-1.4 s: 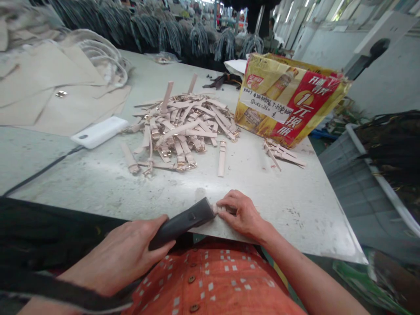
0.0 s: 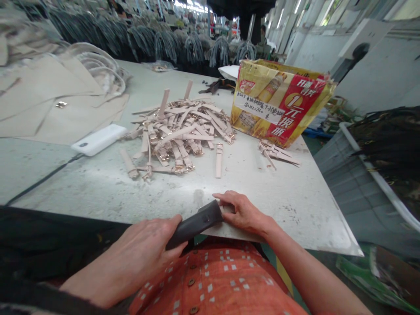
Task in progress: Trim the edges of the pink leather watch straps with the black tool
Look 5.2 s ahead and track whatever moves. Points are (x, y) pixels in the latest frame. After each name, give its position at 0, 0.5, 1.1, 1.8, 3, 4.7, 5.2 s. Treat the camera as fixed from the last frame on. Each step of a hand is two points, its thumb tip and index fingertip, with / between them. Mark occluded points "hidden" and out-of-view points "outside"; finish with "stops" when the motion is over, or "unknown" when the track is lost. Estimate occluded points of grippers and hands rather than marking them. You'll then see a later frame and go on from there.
black electric trimmer: (192, 226) (191, 217) (190, 208) (201, 211) (188, 218) (168, 232) (179, 235)
pink leather buckle strap: (226, 209) (227, 211) (219, 210) (227, 209) (222, 209) (227, 219) (222, 218)
right hand: (219, 215)/(207, 202) (224, 215)/(209, 193) (229, 215)/(214, 187) (227, 213)/(215, 188) (221, 211)/(216, 209) (219, 225)/(202, 218) (221, 224)/(216, 219)

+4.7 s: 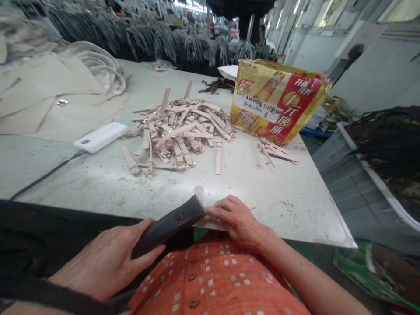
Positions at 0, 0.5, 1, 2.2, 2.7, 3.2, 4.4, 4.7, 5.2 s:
black electric trimmer: (169, 226) (180, 228) (193, 219) (199, 220) (193, 219) (196, 212) (174, 217) (176, 217) (185, 215)
pink leather buckle strap: (226, 214) (222, 213) (229, 211) (231, 209) (229, 209) (230, 206) (256, 155) stops
pink leather buckle strap: (219, 158) (219, 158) (219, 158) (219, 158) (219, 158) (219, 158) (214, 191) (217, 198) (218, 201)
left hand: (162, 241)/(156, 242) (172, 246)/(167, 248) (182, 236)/(179, 238) (188, 236)/(184, 240) (185, 233)/(182, 234) (185, 226)/(181, 229) (165, 233)/(162, 234) (167, 233)/(162, 235) (175, 228)/(172, 233)
right hand: (218, 220)/(202, 213) (220, 219)/(216, 214) (226, 218)/(215, 189) (228, 215)/(216, 190) (227, 216)/(214, 190) (229, 210)/(220, 185) (231, 194)/(218, 189) (218, 205)/(213, 200) (219, 208)/(216, 206)

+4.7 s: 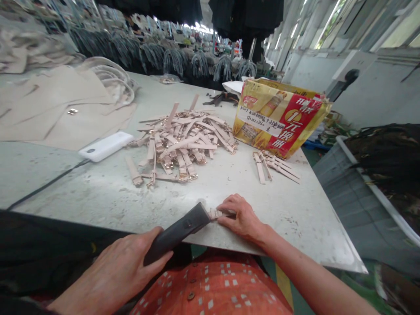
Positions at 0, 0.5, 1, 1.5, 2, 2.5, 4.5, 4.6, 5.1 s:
black electric trimmer: (177, 232) (186, 230) (187, 231) (192, 227) (184, 230) (185, 228) (185, 228) (190, 225) (196, 217)
left hand: (168, 251)/(161, 253) (176, 246)/(172, 251) (176, 248)/(171, 252) (183, 241)/(177, 247) (176, 247)/(170, 253) (178, 244)/(172, 250) (176, 243)/(168, 251) (179, 242)/(173, 247) (188, 229)/(181, 231)
right hand: (220, 220)/(215, 214) (222, 223)/(219, 221) (219, 221)/(217, 223) (218, 221)/(215, 225) (217, 219)/(216, 224) (221, 218)/(219, 215) (220, 221)/(214, 204) (220, 221)/(214, 203) (223, 223)/(213, 198)

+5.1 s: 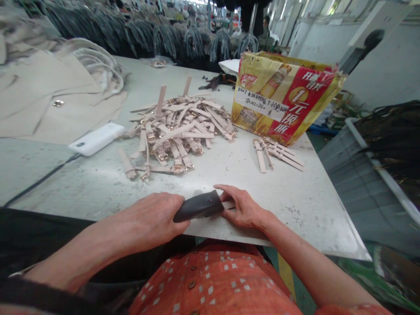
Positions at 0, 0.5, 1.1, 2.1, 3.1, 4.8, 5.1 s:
black electric trimmer: (194, 208) (188, 199) (200, 202) (177, 201) (200, 218) (192, 213) (176, 218)
pink leather buckle strap: (225, 206) (215, 207) (221, 205) (213, 205) (227, 211) (217, 210) (229, 174)
left hand: (185, 221)/(178, 222) (179, 214)/(170, 217) (190, 217)/(184, 219) (170, 219)/(162, 222) (190, 232)/(185, 234) (184, 228)/(181, 229) unknown
right hand: (222, 213)/(211, 189) (224, 212)/(211, 183) (226, 211)/(213, 184) (225, 208)/(218, 207) (231, 210)/(213, 194) (222, 214)/(221, 208) (231, 180)/(236, 179)

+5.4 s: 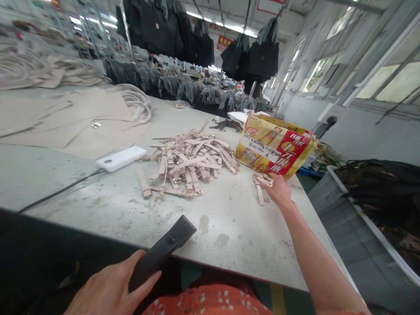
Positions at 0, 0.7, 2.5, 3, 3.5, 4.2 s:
black electric trimmer: (163, 249) (156, 258) hidden (161, 252) (177, 245) (181, 244)
pink leather buckle strap: (172, 192) (187, 205) (210, 235) (205, 236) (213, 234) (214, 234)
left hand: (150, 266)/(151, 270) (146, 278)/(144, 283) unknown
right hand: (259, 178)/(259, 177) (195, 209)/(195, 207) (210, 243)/(199, 239) (206, 241)/(193, 234) (209, 245)/(201, 227) (213, 246)/(201, 222)

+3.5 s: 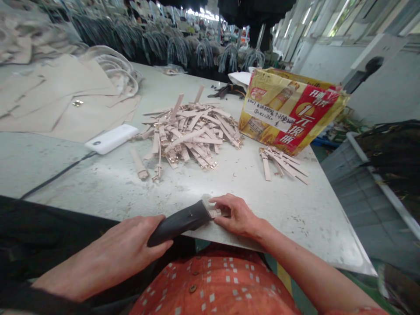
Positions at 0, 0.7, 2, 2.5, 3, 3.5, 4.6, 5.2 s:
black electric trimmer: (180, 222) (183, 222) (173, 215) (186, 213) (184, 217) (182, 221) (181, 217) (180, 217)
left hand: (169, 239)/(166, 240) (170, 240)/(164, 244) (170, 231)/(163, 234) (177, 230)/(170, 233) unknown
right hand: (214, 220)/(204, 204) (218, 221)/(203, 200) (223, 216)/(205, 195) (216, 215)/(213, 213) (217, 217)/(212, 219) (218, 217)/(211, 217) (211, 213)/(213, 218) (218, 211)/(208, 205)

